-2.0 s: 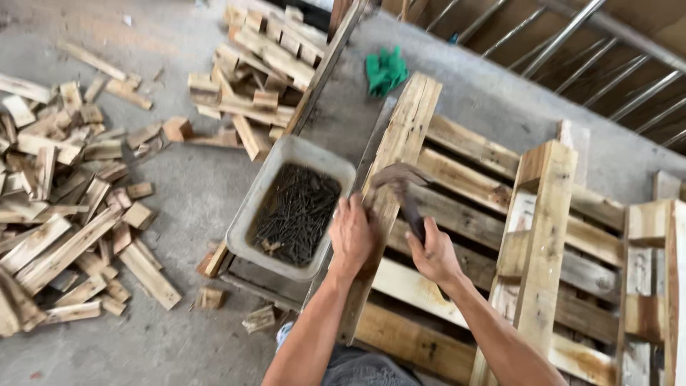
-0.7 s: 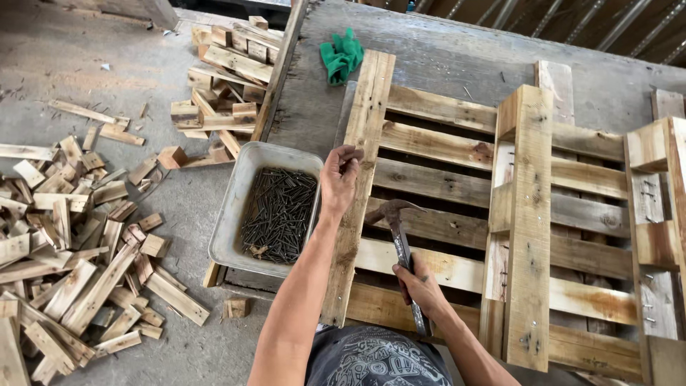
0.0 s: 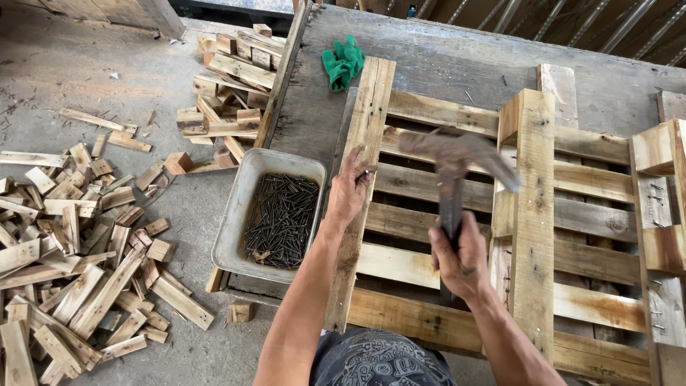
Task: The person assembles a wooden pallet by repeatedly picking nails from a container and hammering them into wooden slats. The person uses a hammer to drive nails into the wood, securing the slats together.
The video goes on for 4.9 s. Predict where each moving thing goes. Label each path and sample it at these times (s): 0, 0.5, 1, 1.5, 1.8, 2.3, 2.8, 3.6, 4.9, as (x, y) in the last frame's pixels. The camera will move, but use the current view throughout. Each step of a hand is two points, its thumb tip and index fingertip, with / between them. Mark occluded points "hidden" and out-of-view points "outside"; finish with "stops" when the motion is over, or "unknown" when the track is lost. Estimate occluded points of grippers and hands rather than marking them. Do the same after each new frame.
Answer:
rusty claw hammer: (450, 204) (465, 191) (438, 203) (419, 216) (609, 203) (589, 227) (428, 218) (446, 234) (420, 261)
dark metal nail: hidden hidden hidden hidden hidden hidden hidden (290, 238) (323, 280)
left hand: (369, 173)/(358, 142) (368, 191)/(334, 154) (368, 236)/(325, 204) (367, 238)/(328, 207) (368, 238)/(329, 208) (342, 227)/(318, 205) (314, 220)/(299, 204) (299, 242)/(295, 231) (339, 283)/(338, 276)
right hand: (434, 230)/(438, 229) (453, 227)/(457, 224) (435, 230)/(437, 228) (408, 236)/(421, 233) (611, 225)/(621, 217) (574, 222)/(576, 213) (420, 245)/(435, 245) (434, 258)/(437, 254) (424, 294)/(433, 293)

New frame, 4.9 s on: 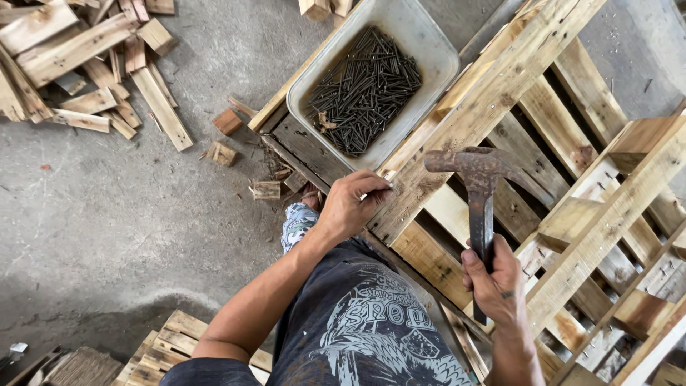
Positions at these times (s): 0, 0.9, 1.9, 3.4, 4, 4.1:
rusty claw hammer: (481, 220) (626, 220) (669, 249) (554, 178) outside (644, 277)
dark metal nail: (388, 187) (375, 191) (375, 191) hidden hidden hidden
left hand: (388, 194)/(389, 187) (395, 220)/(357, 181) stops
right hand: (468, 250)/(471, 252) (538, 246)/(540, 231) (672, 241)/(627, 229) (545, 235)/(545, 226) (606, 259)/(599, 240) (636, 270)/(632, 241)

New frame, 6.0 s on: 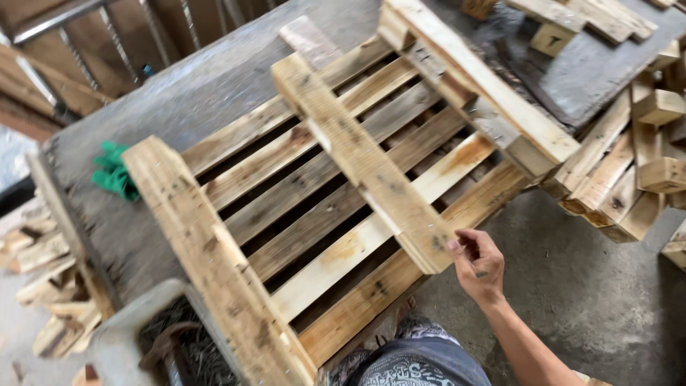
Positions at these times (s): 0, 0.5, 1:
wooden pallet: (348, 182) (360, 175) (376, 178)
right hand: (451, 245)/(456, 232) (416, 283)/(421, 227) (452, 260)/(456, 215)

